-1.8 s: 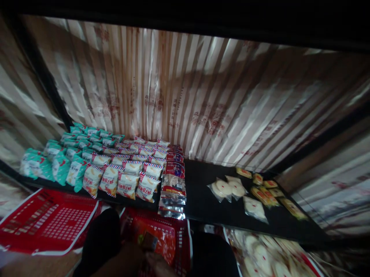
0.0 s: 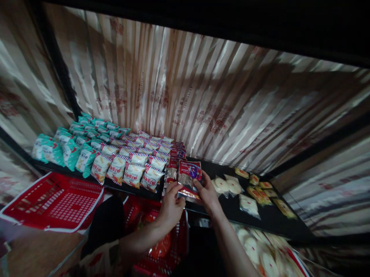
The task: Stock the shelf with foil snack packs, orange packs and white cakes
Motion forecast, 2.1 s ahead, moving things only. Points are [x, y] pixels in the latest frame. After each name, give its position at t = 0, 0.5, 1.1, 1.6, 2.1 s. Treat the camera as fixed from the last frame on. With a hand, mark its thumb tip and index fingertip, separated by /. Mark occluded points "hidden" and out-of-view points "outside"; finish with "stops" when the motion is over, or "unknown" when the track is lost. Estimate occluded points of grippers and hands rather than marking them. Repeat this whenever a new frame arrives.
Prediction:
red and silver foil snack pack: [189, 179] [180, 172] [178, 171] [176, 172] [177, 175]
left hand: [181, 200]/[184, 187] [173, 186]/[177, 179] [170, 189]/[173, 180] [171, 193]/[173, 180] [171, 195]/[174, 181]
right hand: [195, 178]/[199, 170] [187, 170]/[186, 165] [183, 173]/[184, 167] [181, 171]/[180, 165] [170, 166]/[168, 163]

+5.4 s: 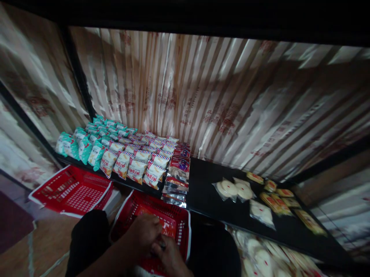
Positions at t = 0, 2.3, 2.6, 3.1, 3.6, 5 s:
left hand: [161, 240]/[160, 236] [191, 156]/[188, 148] [188, 155]/[187, 148] [188, 155]/[186, 151] [187, 155]/[186, 151] [180, 168]/[186, 165]
right hand: [149, 244]/[149, 247] [189, 143]/[191, 141] [188, 144]/[188, 143] [187, 144]/[187, 143] [187, 145]/[186, 144] [202, 164]/[201, 162]

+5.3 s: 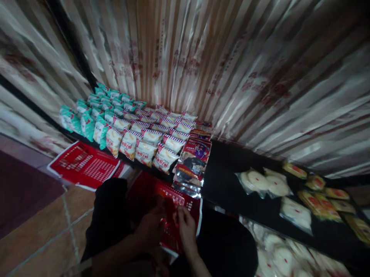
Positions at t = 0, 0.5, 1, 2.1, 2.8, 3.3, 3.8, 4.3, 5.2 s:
red and silver foil snack pack: hidden [149, 230] [151, 229] [217, 172] [208, 134] [203, 131] stops
left hand: [160, 219]/[167, 218] [143, 228]/[144, 226] [147, 227]/[148, 226] [214, 195]/[220, 172] [208, 157]/[206, 141] [210, 153]/[210, 138] [206, 152]/[206, 139] [206, 153]/[208, 144] unknown

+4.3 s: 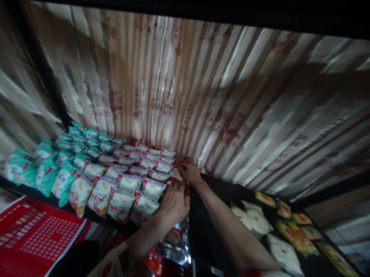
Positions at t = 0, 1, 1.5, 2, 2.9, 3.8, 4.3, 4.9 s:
red and silver foil snack pack: hidden hidden outside outside [203, 267] [182, 178] [180, 178] [177, 189]

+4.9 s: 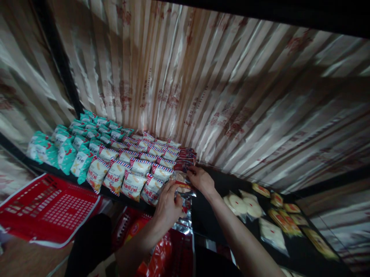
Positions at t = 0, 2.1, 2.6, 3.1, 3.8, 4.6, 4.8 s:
red and silver foil snack pack: hidden outside outside outside [204, 257] [187, 184] [185, 180]
left hand: [177, 196]/[181, 185] outside unknown

